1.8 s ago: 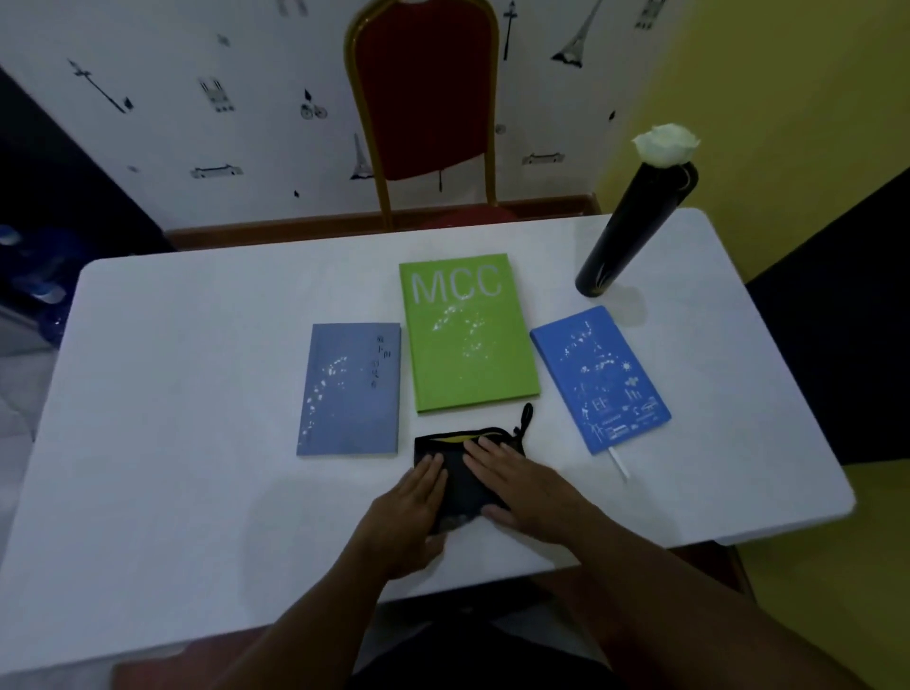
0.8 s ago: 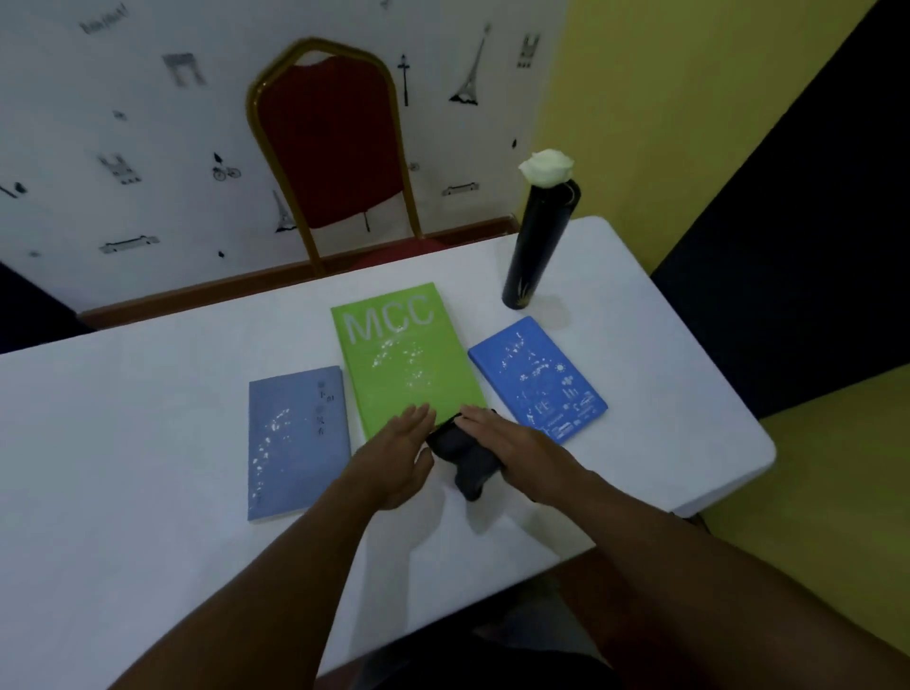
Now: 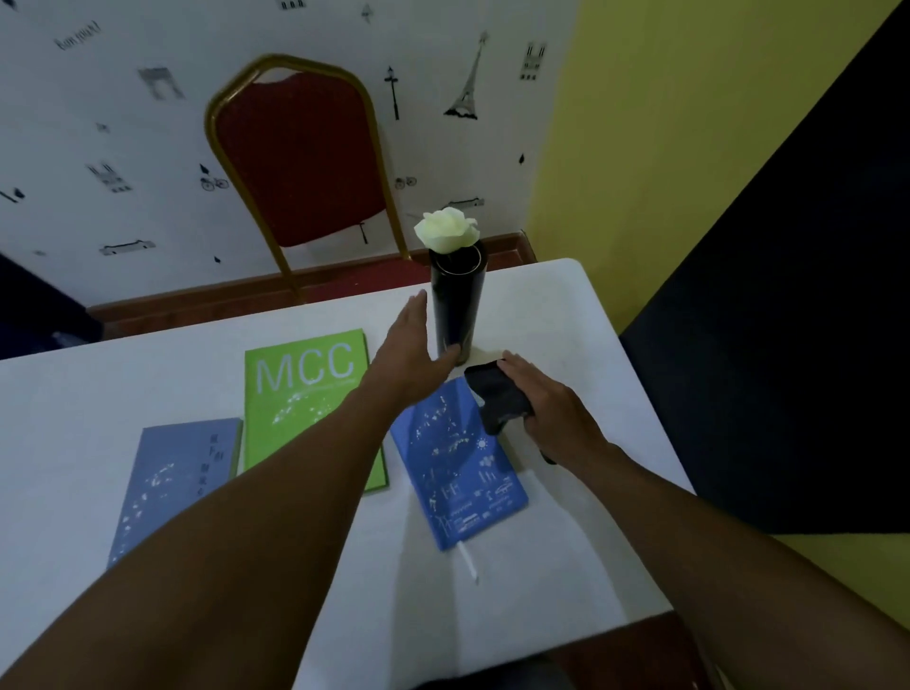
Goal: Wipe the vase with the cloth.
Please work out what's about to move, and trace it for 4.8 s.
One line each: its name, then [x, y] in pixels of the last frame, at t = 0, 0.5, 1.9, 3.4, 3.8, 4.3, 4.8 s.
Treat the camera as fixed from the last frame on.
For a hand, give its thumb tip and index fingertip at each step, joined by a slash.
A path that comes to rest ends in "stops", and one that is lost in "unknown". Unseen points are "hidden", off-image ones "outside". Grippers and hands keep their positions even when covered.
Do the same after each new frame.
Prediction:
dark grey and yellow cloth: [502, 398] [524, 368] [429, 440] [475, 278] [490, 285] [475, 361] [469, 391]
black vase with white rose: [456, 299] [453, 308] [439, 315] [454, 340] [456, 330] [459, 327] [451, 306]
left hand: [460, 345]/[422, 289] [473, 284]/[440, 248] [434, 239]/[451, 250] [450, 249]/[457, 251] [475, 303]/[468, 247] [469, 285]/[458, 247] [438, 253]/[422, 226]
right hand: [534, 409]/[508, 360] [539, 379]/[529, 339] [443, 439]/[441, 394] [483, 310]/[507, 245] [490, 320]/[513, 254] [480, 390]/[499, 323] [486, 419]/[484, 351]

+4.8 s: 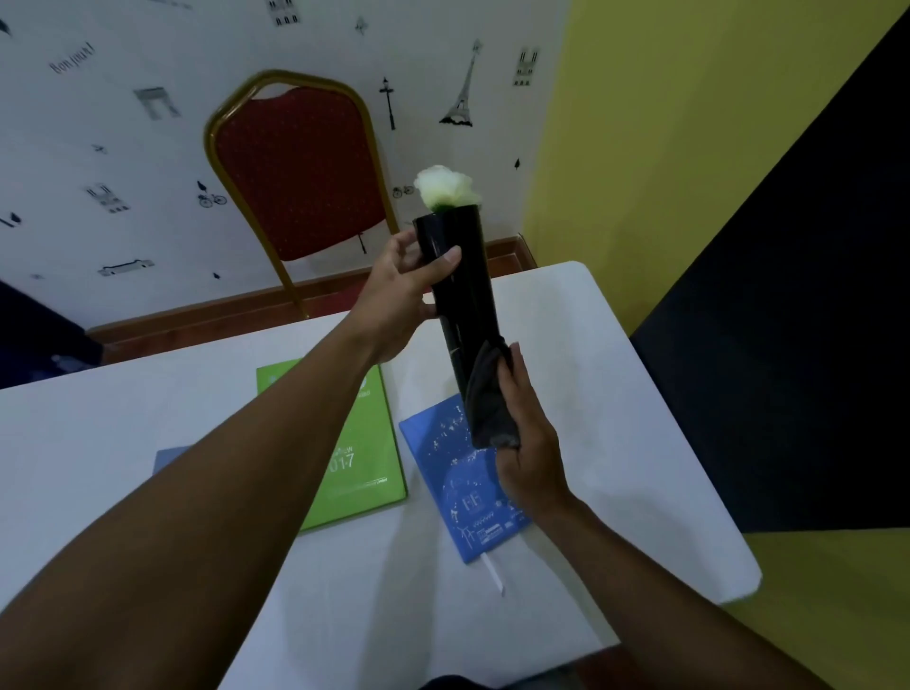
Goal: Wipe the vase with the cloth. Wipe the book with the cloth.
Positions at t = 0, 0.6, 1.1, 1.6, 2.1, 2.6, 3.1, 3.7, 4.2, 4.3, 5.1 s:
dark grey and yellow cloth: [491, 401] [487, 384] [490, 294] [509, 343] [541, 431] [662, 452] [634, 463] [637, 460] [640, 452] [636, 452] [466, 406]
black vase with white rose: [466, 316] [466, 310] [469, 343] [487, 346] [527, 311] [658, 319] [685, 317] [661, 319] stops
left hand: [455, 263]/[435, 237] [463, 227]/[449, 230] [459, 234]/[478, 240] [493, 242]/[511, 258] [525, 236]/[522, 240] [684, 309]/[646, 259] [705, 325]/[674, 270] [648, 371]/[624, 335] [568, 396]/[551, 364] [535, 413]/[520, 383] [485, 554]/[425, 480]
right hand: [506, 427]/[503, 359] [499, 401]/[492, 342] [506, 331]/[504, 256] [521, 367]/[533, 302] [564, 449]/[532, 415] [687, 481]/[672, 432] [634, 492]/[634, 436] [637, 489]/[636, 430] [648, 474]/[648, 426] [644, 474]/[645, 424] [468, 422]/[461, 384]

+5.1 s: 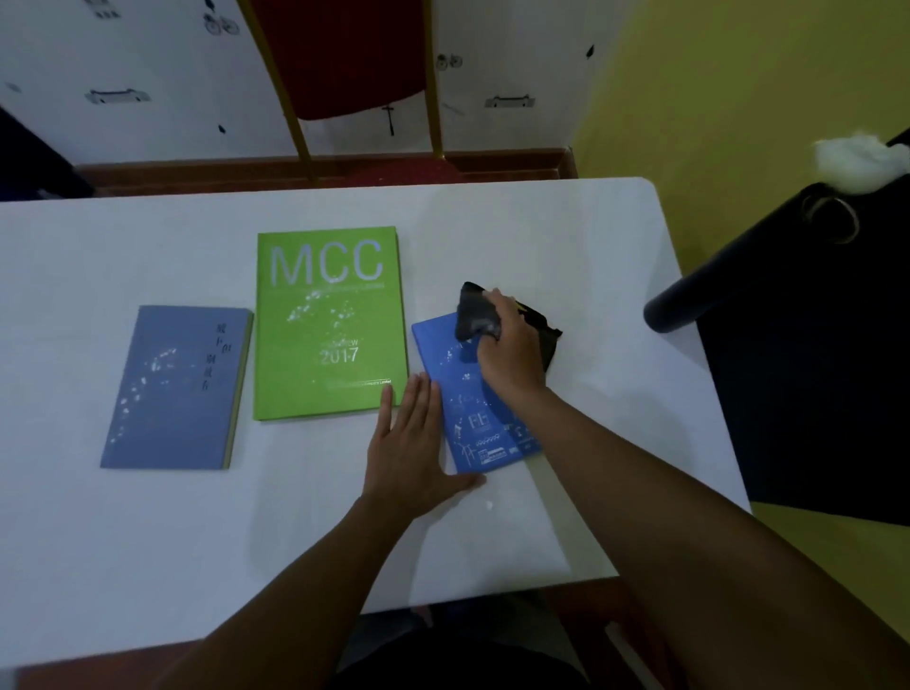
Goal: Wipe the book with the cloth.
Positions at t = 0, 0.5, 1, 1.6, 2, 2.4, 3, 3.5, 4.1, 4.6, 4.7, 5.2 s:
dark grey and yellow cloth: [491, 319] [485, 341] [497, 394] [510, 403] [500, 390] [499, 338] [525, 443] [509, 371] [357, 286] [381, 349] [400, 394] [318, 296]
left hand: [485, 474]/[431, 389] [481, 472]/[427, 388] [483, 479]/[432, 381] [484, 476]/[431, 380] [483, 478]/[433, 378] [484, 476]/[431, 376] [485, 475]/[429, 375] [401, 420]/[390, 372] [274, 403]/[256, 369] stops
right hand: [490, 337]/[489, 294] [447, 360]/[441, 325] [470, 421]/[453, 399] [490, 436]/[465, 407] [469, 425]/[453, 381] [472, 359]/[461, 319] [515, 477]/[494, 450] [526, 386]/[524, 359] [367, 292]/[374, 276] [391, 334]/[399, 332] [398, 340]/[407, 342] [290, 317]/[308, 276]

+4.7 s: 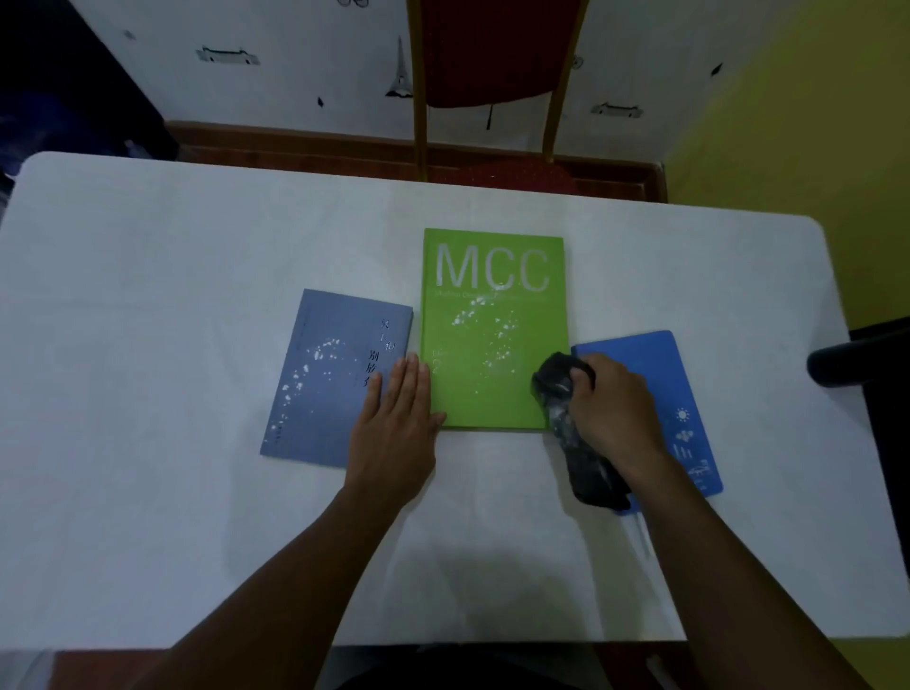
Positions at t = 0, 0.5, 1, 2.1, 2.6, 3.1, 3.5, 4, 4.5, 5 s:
dark grey and yellow cloth: [572, 420] [489, 303] [518, 296] [464, 374] [507, 273] [469, 377] [522, 370] [482, 328] [394, 320] [309, 375]
left hand: [437, 413]/[415, 370] [437, 415]/[416, 372] [437, 411]/[415, 371] [446, 435]/[414, 375] [445, 424]/[416, 370] [455, 427]/[417, 357] [447, 428]/[416, 353] [443, 425]/[417, 347] [347, 458]/[254, 408] [307, 462]/[249, 431]
right hand: [581, 363]/[578, 365] [460, 322]/[478, 280] [502, 308]/[526, 270] [464, 402]/[446, 370] [501, 278]/[498, 249] [470, 409]/[448, 387] [534, 383]/[516, 362] [473, 348]/[467, 320] [404, 323]/[397, 287] [305, 390]/[288, 364]

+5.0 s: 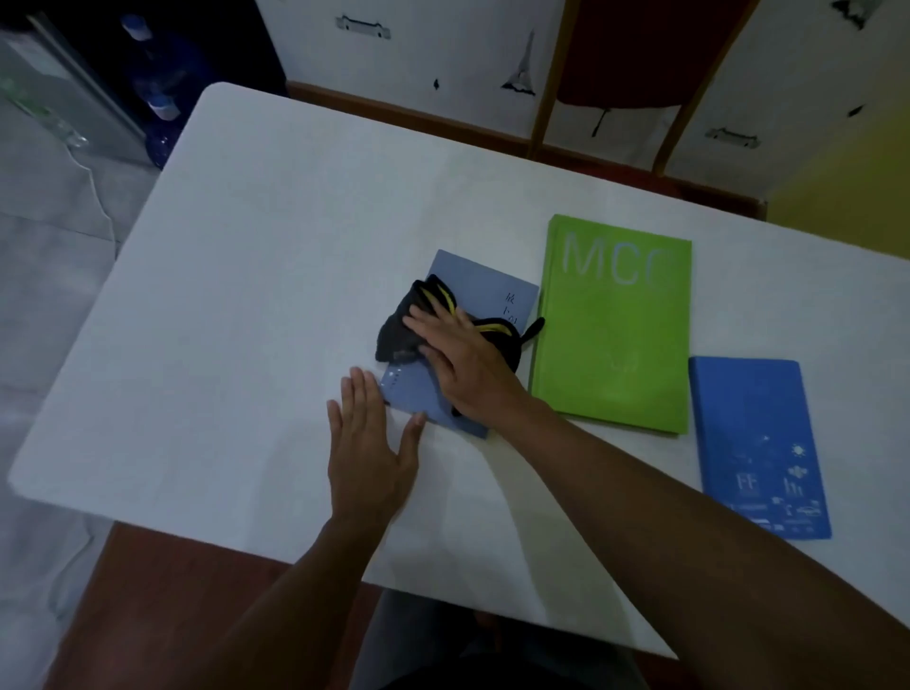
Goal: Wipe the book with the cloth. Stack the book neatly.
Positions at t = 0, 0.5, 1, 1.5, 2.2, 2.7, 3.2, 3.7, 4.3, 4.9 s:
dark grey and yellow cloth: [434, 330] [436, 363] [477, 290] [464, 336] [479, 413] [576, 484] [617, 472] [590, 506] [602, 513] [602, 513]
bright blue notebook with ribbon: [756, 445] [756, 445] [756, 445] [756, 445] [756, 445] [756, 445] [756, 445] [756, 445] [778, 458] [844, 454]
left hand: [418, 413]/[366, 372] [422, 415]/[374, 369] [427, 412]/[365, 371] [427, 413]/[364, 373] [434, 429]/[364, 373] [516, 463]/[532, 464] [556, 484]/[563, 466] [567, 527]/[541, 484] [742, 497]/[727, 451] [762, 463]/[743, 426]
right hand: [429, 343]/[415, 316] [389, 394]/[393, 388] [457, 310]/[455, 290] [481, 361]/[452, 340] [480, 450]/[443, 424] [564, 499]/[558, 451] [677, 507]/[644, 453] [596, 529]/[597, 471] [766, 492]/[803, 469] [785, 476]/[808, 462]

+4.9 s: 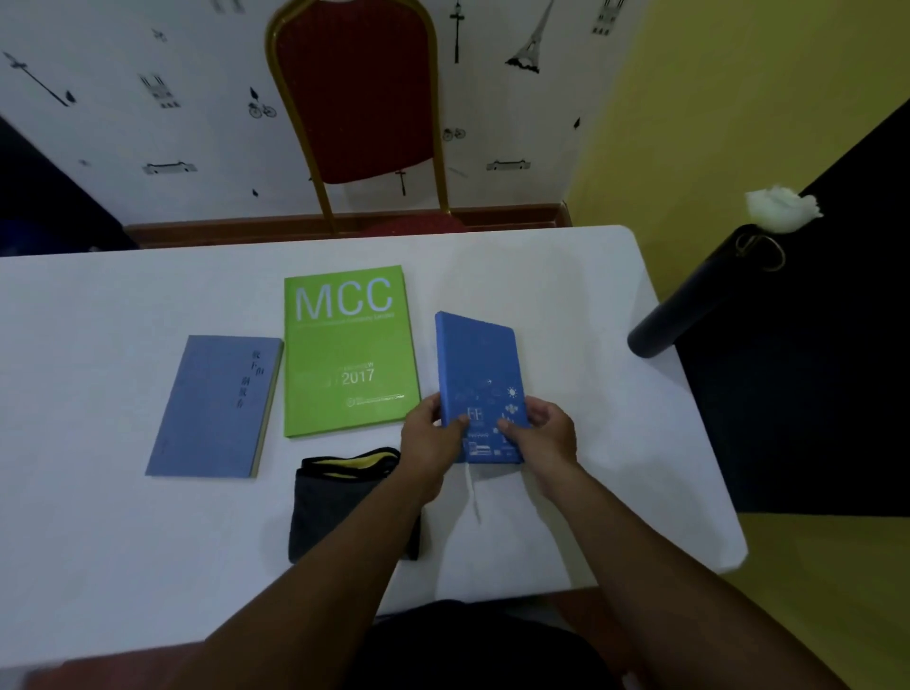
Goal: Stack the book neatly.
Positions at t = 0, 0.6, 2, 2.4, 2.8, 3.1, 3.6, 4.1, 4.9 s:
bright blue notebook with ribbon: [481, 388] [318, 356] [102, 338] [102, 338] [102, 338] hidden hidden hidden [218, 206]
green MCC book: [350, 349] [350, 349] [350, 349] [350, 349] [350, 349] [350, 349] [350, 349] [339, 280] [352, 230]
grey-blue book with Chinese title: [218, 405] [218, 405] [224, 396] [208, 396] [283, 346] [336, 348] [343, 352] [347, 352] [347, 334]
left hand: [464, 416]/[452, 392] [323, 390]/[321, 376] [228, 436]/[187, 414] [152, 397]/[163, 405] [242, 356]/[242, 347] [308, 374]/[298, 356] [314, 365]/[305, 355] [315, 334]/[305, 364] [305, 333]/[281, 301]
right hand: [500, 420]/[528, 402] [371, 380]/[385, 367] [201, 467]/[243, 395] [212, 437]/[242, 370] [272, 383]/[322, 319] [325, 386]/[368, 324] [330, 383]/[383, 321] [341, 359]/[393, 353] [353, 363]/[401, 322]

